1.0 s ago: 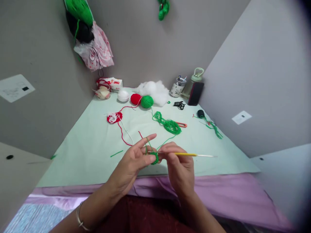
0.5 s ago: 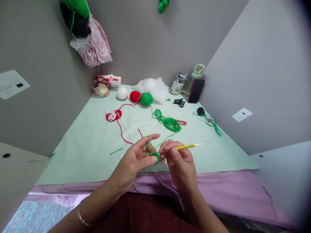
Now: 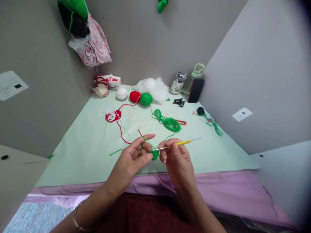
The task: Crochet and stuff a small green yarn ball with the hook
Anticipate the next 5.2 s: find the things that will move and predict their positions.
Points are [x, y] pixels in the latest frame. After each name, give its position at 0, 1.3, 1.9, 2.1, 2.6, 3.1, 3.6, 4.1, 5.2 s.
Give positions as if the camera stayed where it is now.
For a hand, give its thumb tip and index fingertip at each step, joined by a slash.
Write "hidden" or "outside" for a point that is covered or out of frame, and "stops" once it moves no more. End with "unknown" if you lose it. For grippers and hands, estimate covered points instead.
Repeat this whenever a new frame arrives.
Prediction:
yellow-handled crochet hook: [181, 143] [182, 161] [183, 149] [181, 149] [180, 144] [184, 142] [184, 144] [182, 151] [184, 181]
small green crochet piece: [155, 155] [154, 155] [157, 154] [154, 154] [153, 158] [153, 157] [148, 156] [156, 156] [155, 159]
right hand: [173, 142]/[167, 146] [159, 155]/[154, 150] [165, 146]/[158, 146] [164, 147]/[159, 147] [172, 142]/[165, 146] [175, 142]/[169, 147] [173, 145]/[168, 151] [166, 149]/[161, 149] [162, 163]/[159, 158]

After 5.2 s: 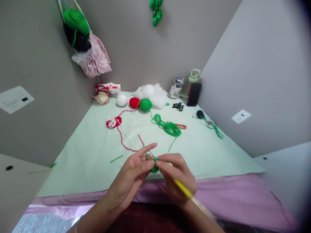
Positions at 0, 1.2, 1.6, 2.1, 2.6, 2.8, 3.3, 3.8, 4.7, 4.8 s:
yellow-handled crochet hook: [183, 187] [183, 158] [185, 160] [185, 154] [191, 164] [182, 166] [184, 161] [178, 150] [182, 151] [183, 152]
small green crochet piece: [155, 166] [155, 164] [156, 165] [150, 163] [148, 163] [154, 165] stops
left hand: [155, 158]/[154, 142] [157, 162]/[156, 142] [156, 164]/[149, 135] [153, 161]/[147, 138] [151, 157]/[151, 142] [156, 162]/[154, 143] [154, 161]/[154, 145] [154, 166]/[153, 146] stops
right hand: [161, 170]/[157, 165] [167, 156]/[161, 157] [168, 158]/[162, 158] [172, 155]/[165, 158] [173, 161]/[165, 160] [162, 161]/[155, 160] [167, 159]/[161, 160] [168, 150]/[162, 154] [170, 152]/[163, 155] [171, 154]/[162, 157]

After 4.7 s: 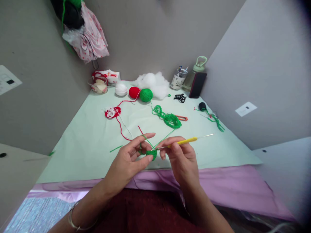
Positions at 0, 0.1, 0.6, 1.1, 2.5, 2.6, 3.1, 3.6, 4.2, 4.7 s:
yellow-handled crochet hook: [185, 141] [186, 142] [183, 173] [168, 187] [183, 153] [185, 148] [187, 143] [167, 184] [165, 179] [181, 150]
small green crochet piece: [152, 154] [152, 155] [148, 153] [151, 151] [157, 156] [157, 155] [152, 155] [154, 152] [149, 149] [153, 155]
left hand: [154, 156]/[154, 135] [154, 156]/[154, 135] [150, 153]/[155, 137] [152, 152]/[151, 137] [160, 158]/[159, 139] [156, 155]/[158, 139] [155, 155]/[155, 138] [156, 151]/[155, 134] [153, 148]/[151, 131] [156, 150]/[156, 133]
right hand: [172, 142]/[164, 146] [173, 144]/[164, 147] [160, 162]/[150, 160] [156, 162]/[149, 158] [167, 150]/[160, 150] [170, 147]/[164, 147] [174, 144]/[166, 147] [158, 161]/[150, 157] [153, 159]/[149, 153] [163, 149]/[158, 149]

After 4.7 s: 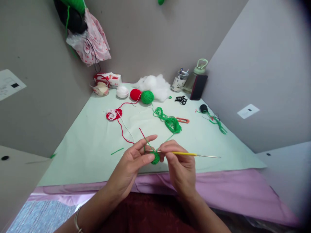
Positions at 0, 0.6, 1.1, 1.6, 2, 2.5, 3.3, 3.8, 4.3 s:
yellow-handled crochet hook: [184, 154] [187, 160] [186, 144] [194, 185] [195, 156] [183, 172] [181, 142] [189, 180] [177, 195]
small green crochet piece: [155, 158] [160, 161] [154, 159] [150, 157] [151, 156] [152, 157] [152, 159] [149, 155] [157, 158]
left hand: [158, 153]/[158, 136] [163, 160]/[161, 138] [158, 158]/[155, 138] [153, 157]/[154, 141] [151, 152]/[152, 137] [153, 150]/[157, 140] [153, 158]/[153, 140] [151, 154]/[154, 142] [159, 157]/[156, 136]
right hand: [166, 152]/[160, 152] [167, 154]/[162, 154] [176, 145]/[169, 149] [166, 171]/[157, 166] [176, 152]/[169, 153] [162, 159]/[158, 153] [172, 143]/[165, 148] [163, 166]/[155, 163] [159, 166]/[152, 163]

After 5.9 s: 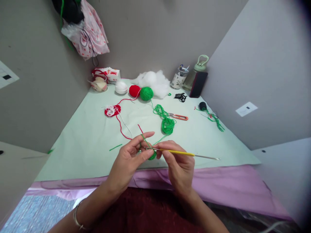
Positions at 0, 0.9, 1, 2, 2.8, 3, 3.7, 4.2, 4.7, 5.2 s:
yellow-handled crochet hook: [181, 153] [178, 153] [182, 154] [190, 171] [195, 161] [192, 170] [171, 188] [190, 151] [187, 149] [173, 174]
small green crochet piece: [153, 154] [153, 153] [158, 154] [149, 152] [150, 153] [148, 152] [149, 152] [148, 155] [145, 149] [152, 157]
left hand: [154, 149]/[153, 133] [156, 148]/[153, 129] [156, 150]/[156, 131] [153, 152]/[155, 132] [152, 153]/[153, 134] [149, 152]/[150, 133] [152, 154]/[151, 134] [151, 149]/[152, 132] [148, 150]/[150, 134] [155, 147]/[159, 137]
right hand: [162, 151]/[158, 147] [160, 148]/[154, 145] [162, 148]/[158, 145] [165, 161]/[156, 159] [173, 157]/[164, 157] [168, 161]/[158, 161] [156, 162]/[147, 158] [173, 149]/[165, 150] [171, 147]/[163, 148] [158, 155]/[152, 150]

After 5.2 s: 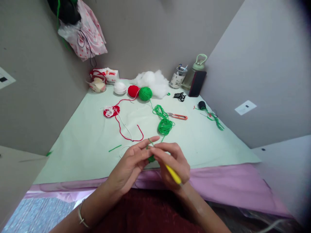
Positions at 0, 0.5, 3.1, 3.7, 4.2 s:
yellow-handled crochet hook: [173, 174] [179, 146] [179, 135] [181, 143] [180, 136]
small green crochet piece: [152, 157] [156, 156] [163, 148] [158, 150] [150, 152]
loose bundle of green yarn: [164, 124] [164, 124] [123, 129] stops
left hand: [154, 148]/[158, 137] [157, 153]/[159, 138] [109, 122]/[132, 130] [154, 150]/[153, 123] [152, 151]/[153, 126]
right hand: [158, 155]/[151, 151] [164, 146]/[157, 147] [176, 133]/[168, 140] [166, 140]/[159, 141] [172, 135]/[163, 141]

